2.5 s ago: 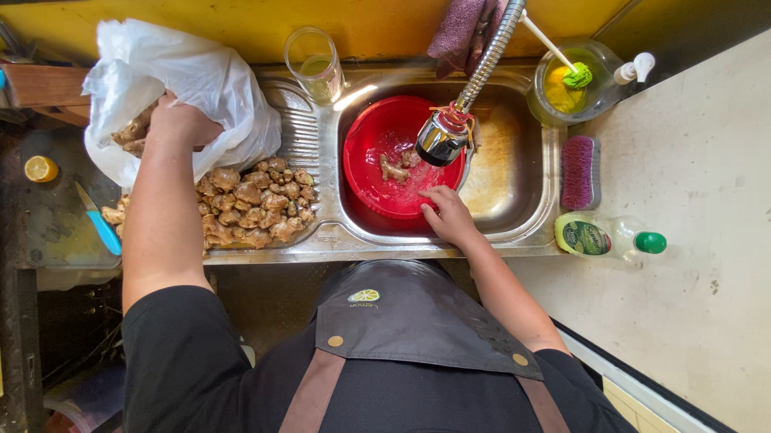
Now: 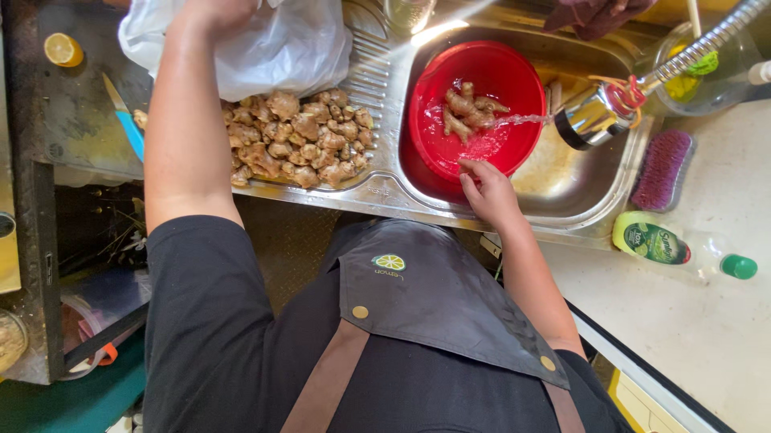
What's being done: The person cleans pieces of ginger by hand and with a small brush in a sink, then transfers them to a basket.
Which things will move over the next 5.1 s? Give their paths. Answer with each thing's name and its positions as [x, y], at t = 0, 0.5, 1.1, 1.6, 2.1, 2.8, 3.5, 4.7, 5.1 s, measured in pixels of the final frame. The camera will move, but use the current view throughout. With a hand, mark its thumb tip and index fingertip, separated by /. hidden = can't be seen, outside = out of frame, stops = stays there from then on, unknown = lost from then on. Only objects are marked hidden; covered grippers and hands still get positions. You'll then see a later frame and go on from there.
large knobbly ginger root: hidden hidden hidden outside [308, 68] [484, 173] [487, 149] [510, 141] hidden
right hand: [462, 176]/[461, 162] [448, 162]/[447, 149] [390, 152]/[386, 138] [400, 156]/[399, 143] [387, 154]/[382, 141] [500, 195]/[499, 164] [522, 164]/[533, 142] [518, 136]/[517, 116] [560, 114]/[535, 93]

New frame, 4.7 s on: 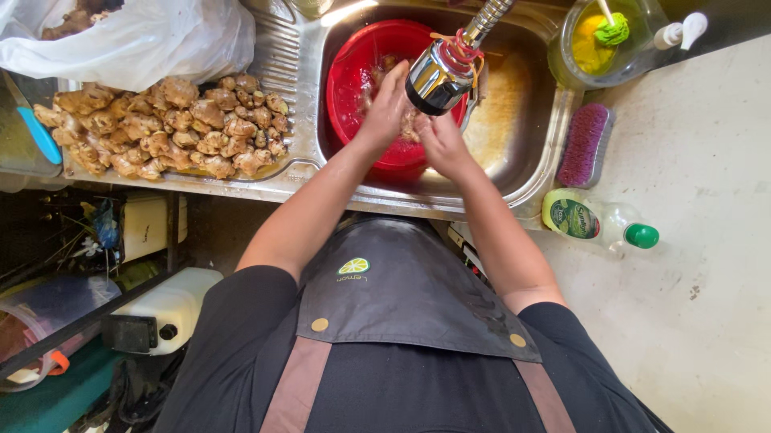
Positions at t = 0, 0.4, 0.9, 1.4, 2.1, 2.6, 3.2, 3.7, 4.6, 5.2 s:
yellow plastic basket: hidden hidden hidden [281, 165] [281, 165] [281, 165] [290, 177] [235, 265] [137, 238] [43, 197]
bunch of pale ginger pieces: hidden hidden hidden hidden hidden hidden [227, 177] [184, 252] [58, 293] [21, 241]
left hand: [412, 90]/[413, 69] [437, 85]/[449, 69] [390, 169]/[412, 146] [312, 202]/[314, 197] [206, 279]/[208, 275] [260, 224]/[264, 221] [283, 214]/[285, 216] [226, 300]/[227, 292] [116, 293]/[113, 279] [36, 263]/[19, 260]
right hand: [415, 118]/[414, 97] [440, 93]/[418, 72] [431, 124]/[440, 135] [356, 176]/[352, 166] [330, 133]/[324, 110] [217, 221]/[212, 213] [248, 206]/[239, 202] [247, 199]/[237, 196] [143, 210]/[130, 191] [116, 263]/[116, 261]

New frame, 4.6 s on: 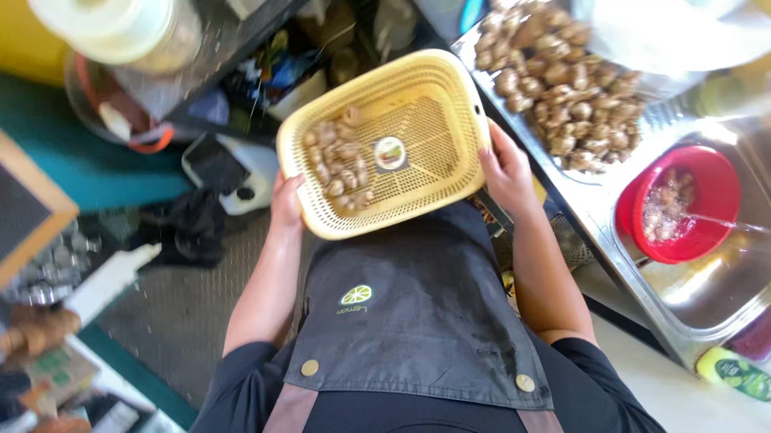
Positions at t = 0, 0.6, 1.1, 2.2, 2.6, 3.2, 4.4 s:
yellow plastic basket: [385, 144] [355, 33] outside outside stops
bunch of pale ginger pieces: [337, 162] [326, 71] outside stops
handful of brown ginger pieces: hidden hidden hidden [606, 180] [597, 185] [583, 191] [532, 24]
left hand: [306, 174]/[306, 155] [292, 96]/[275, 78] [370, 33]/[365, 13] [567, 209]/[574, 173] [570, 200]/[566, 173] [563, 199]/[562, 194] outside
right hand: [483, 149]/[485, 122] [561, 231]/[537, 220] [671, 294]/[641, 279] [582, 203]/[645, 165] [583, 205]/[636, 171] [578, 198]/[609, 179] [539, 25]/outside

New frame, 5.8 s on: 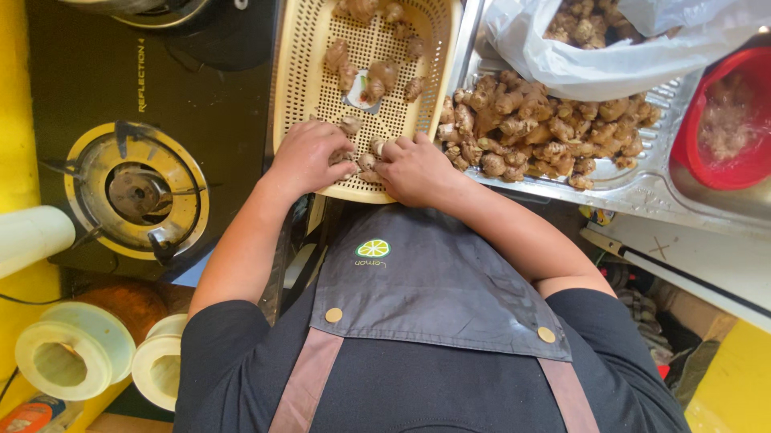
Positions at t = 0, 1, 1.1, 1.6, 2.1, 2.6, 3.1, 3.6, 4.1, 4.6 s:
bunch of pale ginger pieces: [359, 156] [336, 171] [338, 170] [343, 177] [353, 166] [321, 175] stops
handful of brown ginger pieces: hidden hidden hidden hidden hidden [604, 135] [611, 120] [615, 119] [616, 117] [620, 132]
left hand: [351, 165]/[348, 144] [302, 185]/[309, 169] [300, 181]/[308, 170] [331, 175]/[332, 163] [359, 191]/[360, 170] [532, 200]/[555, 176] [593, 150]/[635, 91] [586, 150]/[644, 93] [593, 146]/[631, 100] [621, 140]/[647, 100]
right hand: [384, 183]/[384, 172] [450, 200]/[437, 188] [447, 199]/[433, 188] [409, 203]/[392, 192] [424, 199]/[415, 185] [610, 160]/[652, 118] [595, 144]/[627, 84] [608, 139]/[625, 86] [612, 137]/[623, 89] [617, 122]/[620, 94]

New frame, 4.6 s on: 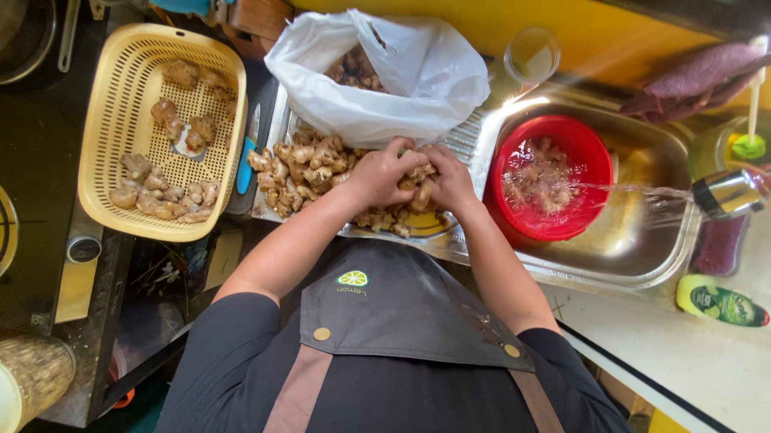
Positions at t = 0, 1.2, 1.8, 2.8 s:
handful of brown ginger pieces: [418, 183] [346, 189] [94, 97] [165, 83]
left hand: [418, 190]/[428, 158] [337, 215]/[322, 172] [130, 130]/[69, 68] [366, 240]/[401, 207]
right hand: [421, 175]/[419, 152] [374, 183]/[370, 163] [120, 112]/[84, 71] [399, 252]/[421, 214]

